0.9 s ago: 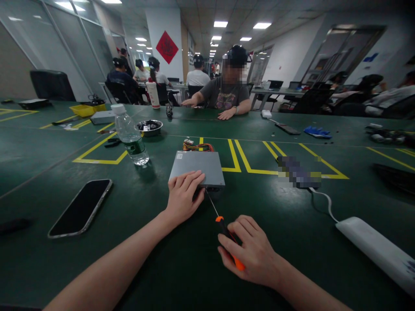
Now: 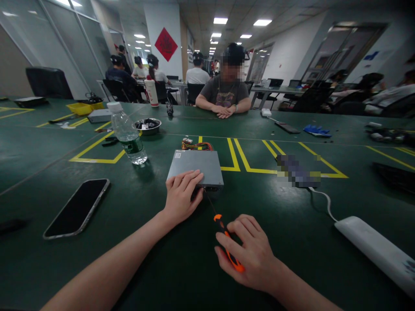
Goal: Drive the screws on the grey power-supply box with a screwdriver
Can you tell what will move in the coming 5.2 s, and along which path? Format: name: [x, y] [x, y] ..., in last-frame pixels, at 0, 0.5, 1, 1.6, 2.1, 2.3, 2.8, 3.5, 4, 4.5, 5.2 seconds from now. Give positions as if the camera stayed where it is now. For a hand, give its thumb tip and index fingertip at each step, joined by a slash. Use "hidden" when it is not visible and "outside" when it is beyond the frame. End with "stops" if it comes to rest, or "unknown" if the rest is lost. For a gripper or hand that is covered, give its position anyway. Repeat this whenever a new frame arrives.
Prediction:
orange and black screwdriver: [224, 231] [222, 233] [240, 235] [236, 234] [235, 235] [234, 235] [236, 234] [238, 233] [226, 235] stops
right hand: [222, 245]/[217, 237] [223, 246]/[216, 239] [236, 240]/[232, 238] [232, 243]/[228, 235] [227, 248]/[228, 235] [233, 242]/[229, 242] [234, 248]/[231, 250] [230, 248]/[230, 229] [227, 247]/[218, 244] [226, 246]/[224, 232] [223, 244]/[230, 231]

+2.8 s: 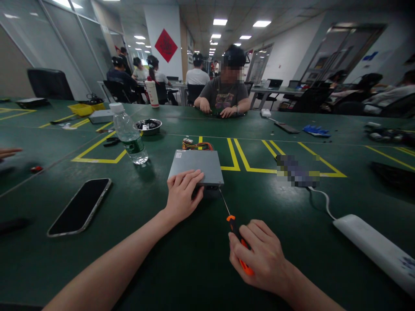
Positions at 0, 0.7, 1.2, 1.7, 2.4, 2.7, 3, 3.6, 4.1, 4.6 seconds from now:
orange and black screwdriver: [236, 232] [238, 229] [226, 232] [228, 232] [229, 232] [227, 232] [229, 231] [228, 232] [213, 233] [214, 232]
right hand: [234, 245]/[231, 246] [231, 244]/[230, 226] [227, 243]/[218, 240] [226, 242]/[224, 228] [223, 240]/[230, 228] [227, 243]/[222, 232] [221, 244]/[232, 228] [224, 245]/[224, 235] [212, 241]/[209, 232] [213, 241]/[214, 233]

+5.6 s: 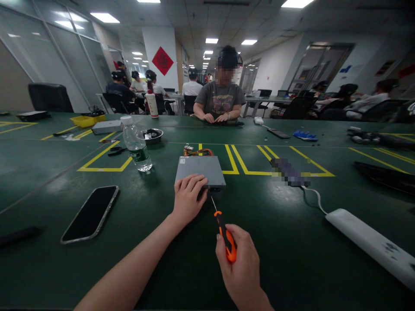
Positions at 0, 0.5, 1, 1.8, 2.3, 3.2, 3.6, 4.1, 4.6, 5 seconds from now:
orange and black screwdriver: [222, 226] [220, 227] [220, 228] [219, 227] [226, 227] [239, 226] stops
right hand: [221, 238]/[224, 226] [221, 237]/[218, 228] [221, 236]/[215, 229] [221, 237]/[215, 226] [226, 238]/[226, 225] [239, 235]/[238, 223] [240, 236]/[234, 230] [236, 237]/[237, 229] [234, 236]/[239, 226] [238, 236]/[237, 227]

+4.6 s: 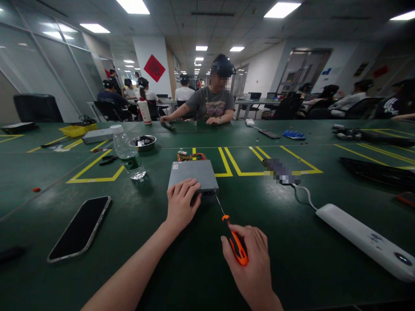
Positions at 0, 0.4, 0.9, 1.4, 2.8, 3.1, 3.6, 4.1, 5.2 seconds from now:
orange and black screwdriver: [230, 228] [230, 229] [229, 229] [230, 228] [230, 228] [230, 228] [228, 229] [218, 231] [212, 230]
right hand: [226, 239]/[231, 228] [231, 238]/[229, 230] [230, 239]/[226, 231] [228, 238]/[228, 228] [226, 239]/[229, 228] [229, 238]/[229, 228] [228, 238]/[229, 228] [218, 241]/[218, 229] [212, 240]/[214, 229]

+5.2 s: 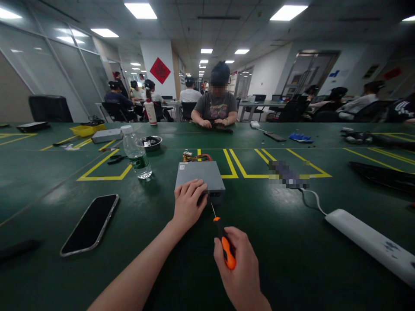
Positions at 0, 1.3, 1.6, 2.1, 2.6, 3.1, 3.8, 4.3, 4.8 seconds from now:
orange and black screwdriver: [220, 231] [217, 233] [219, 231] [219, 232] [218, 232] [219, 233] [220, 231] [219, 232] [236, 233]
right hand: [220, 241]/[222, 230] [214, 248]/[212, 235] [218, 246]/[217, 235] [218, 243]/[216, 232] [220, 244]/[214, 231] [218, 244]/[214, 231] [218, 242]/[221, 228] [220, 243]/[217, 229] [236, 243]/[234, 231]

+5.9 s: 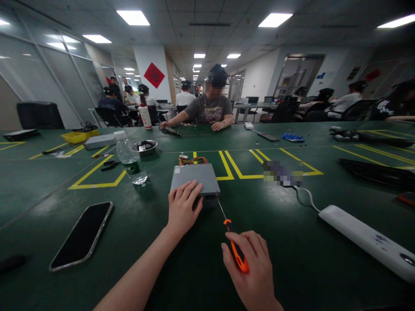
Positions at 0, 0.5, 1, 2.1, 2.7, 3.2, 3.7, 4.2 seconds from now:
right hand: [228, 245]/[227, 234] [227, 245]/[230, 235] [227, 244]/[232, 230] [233, 242]/[233, 232] [232, 244]/[230, 238] [231, 243]/[230, 233] [230, 242]/[233, 229] [231, 242]/[238, 228]

